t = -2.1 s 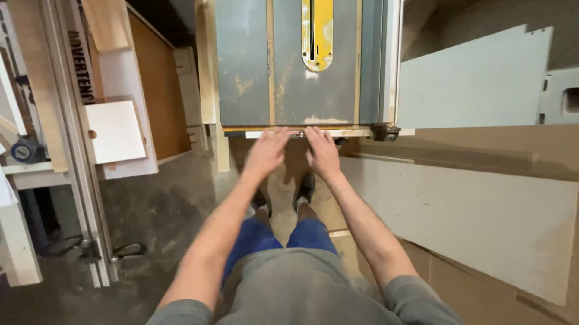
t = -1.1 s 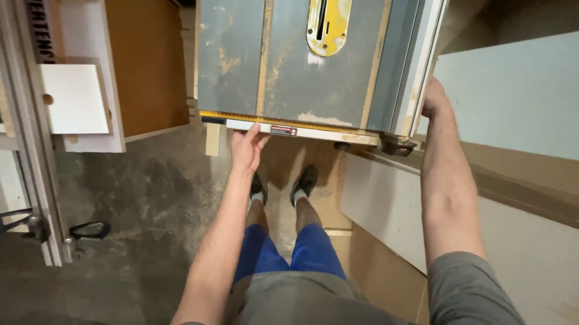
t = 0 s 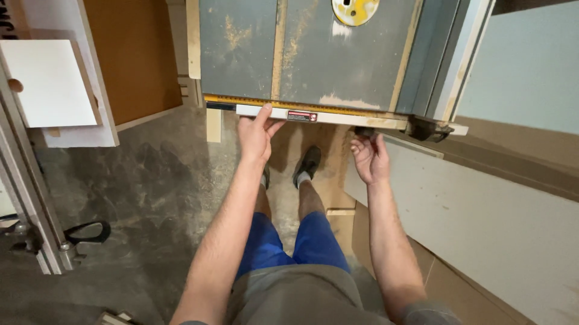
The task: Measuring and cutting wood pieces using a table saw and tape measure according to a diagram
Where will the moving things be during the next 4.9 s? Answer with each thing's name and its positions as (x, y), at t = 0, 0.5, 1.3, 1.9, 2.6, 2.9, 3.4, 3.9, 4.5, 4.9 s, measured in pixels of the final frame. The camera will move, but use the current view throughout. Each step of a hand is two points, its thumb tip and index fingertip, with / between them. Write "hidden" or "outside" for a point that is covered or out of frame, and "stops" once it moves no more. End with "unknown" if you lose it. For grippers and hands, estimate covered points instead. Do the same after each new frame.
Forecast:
table saw rip fence: (461, 45) (456, 54) (446, 53) (442, 49) (450, 33) stops
right hand: (380, 135)/(368, 134) (368, 133)/(366, 126) (362, 130)/(363, 130) (361, 128)/(363, 128) (358, 137)/(366, 131) (455, 132)/(456, 118) (470, 65)/(470, 60) (491, 40)/(488, 38) (357, 165)/(350, 163) (291, 144)/(287, 135)

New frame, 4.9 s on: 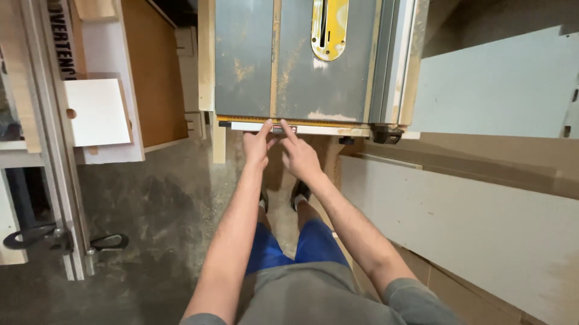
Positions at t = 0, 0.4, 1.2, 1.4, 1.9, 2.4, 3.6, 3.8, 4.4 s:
left hand: (273, 122)/(260, 124) (257, 180)/(257, 180) outside outside outside outside outside outside outside
right hand: (286, 153)/(282, 145) (278, 196)/(269, 200) outside outside outside outside outside outside outside

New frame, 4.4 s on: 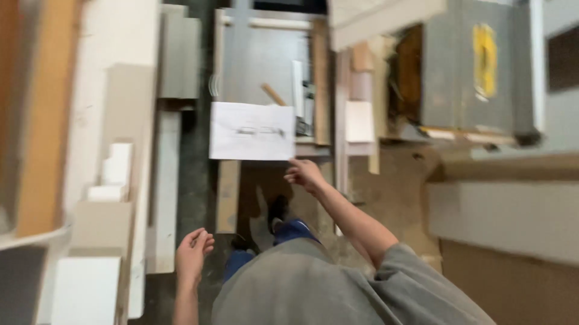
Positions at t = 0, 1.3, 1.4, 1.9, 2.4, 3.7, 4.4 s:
right hand: (290, 159)/(292, 166) (391, 136)/(390, 134) (394, 136)/(393, 134) (391, 137)/(389, 135) (407, 143)/(405, 140) (392, 150)/(392, 148) (163, 314)/(166, 312)

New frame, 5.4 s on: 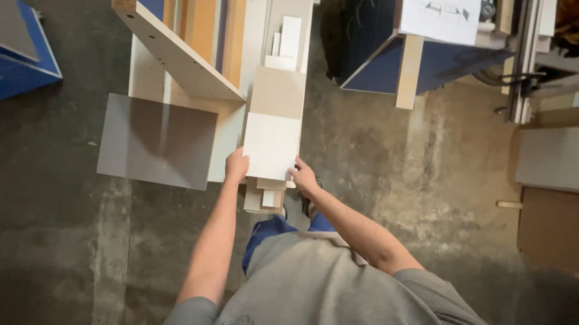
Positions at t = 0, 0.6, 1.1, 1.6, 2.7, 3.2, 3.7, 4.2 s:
white rectangular board: (271, 146) (378, 149) outside outside outside outside outside outside
left hand: (250, 156)/(247, 149) (340, 158)/(338, 140) (557, 221)/(559, 199) outside outside outside outside outside
right hand: (289, 170)/(296, 154) (383, 187)/(391, 168) (561, 230)/(558, 222) outside outside outside outside outside

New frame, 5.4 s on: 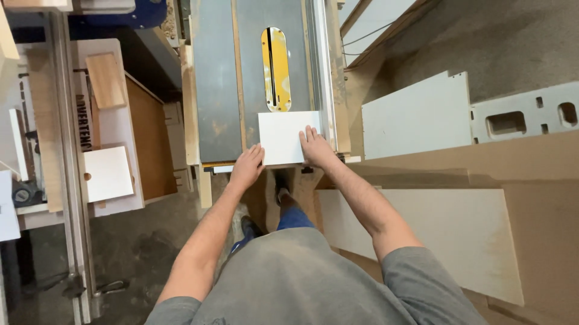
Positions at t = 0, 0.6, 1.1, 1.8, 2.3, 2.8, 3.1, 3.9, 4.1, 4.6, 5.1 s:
white rectangular board: (289, 137) (289, 124) (288, 117) (287, 105) (286, 94) (285, 80) (284, 72) (288, 42) (287, 19) outside outside
narrow white offcut strip: hidden hidden hidden hidden hidden hidden hidden (255, 48) (247, 27) (210, 48) (202, 82)
left hand: (264, 167)/(264, 150) (262, 155)/(262, 138) (263, 148)/(262, 131) (262, 138)/(261, 121) (261, 128)/(261, 110) (260, 116)/(259, 98) (259, 107)/(259, 90) (248, 76)/(249, 60) (232, 51)/(229, 36) (216, 77)/(204, 63) (210, 113)/(201, 112)
right hand: (304, 167)/(301, 133) (304, 153)/(299, 120) (303, 146)/(299, 113) (302, 136)/(298, 103) (301, 124)/(297, 91) (299, 111)/(295, 79) (299, 103)/(295, 70) (295, 78)/(291, 46) (292, 55)/(289, 22) (295, 27)/outside (298, 7)/outside

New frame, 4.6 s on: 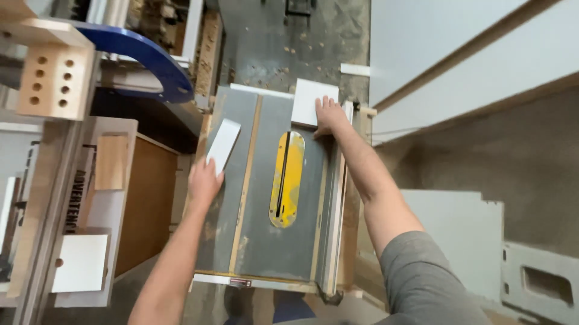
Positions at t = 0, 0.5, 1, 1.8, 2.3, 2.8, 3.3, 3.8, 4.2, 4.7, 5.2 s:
white rectangular board: (315, 103) (280, 142) outside outside outside outside outside stops
narrow white offcut strip: (223, 146) (201, 189) (201, 189) hidden hidden hidden hidden hidden hidden hidden hidden
left hand: (223, 173)/(213, 158) (197, 235)/(190, 226) outside outside outside outside outside outside outside outside outside
right hand: (314, 137)/(319, 100) (309, 159)/(297, 147) outside outside outside outside outside outside outside outside outside

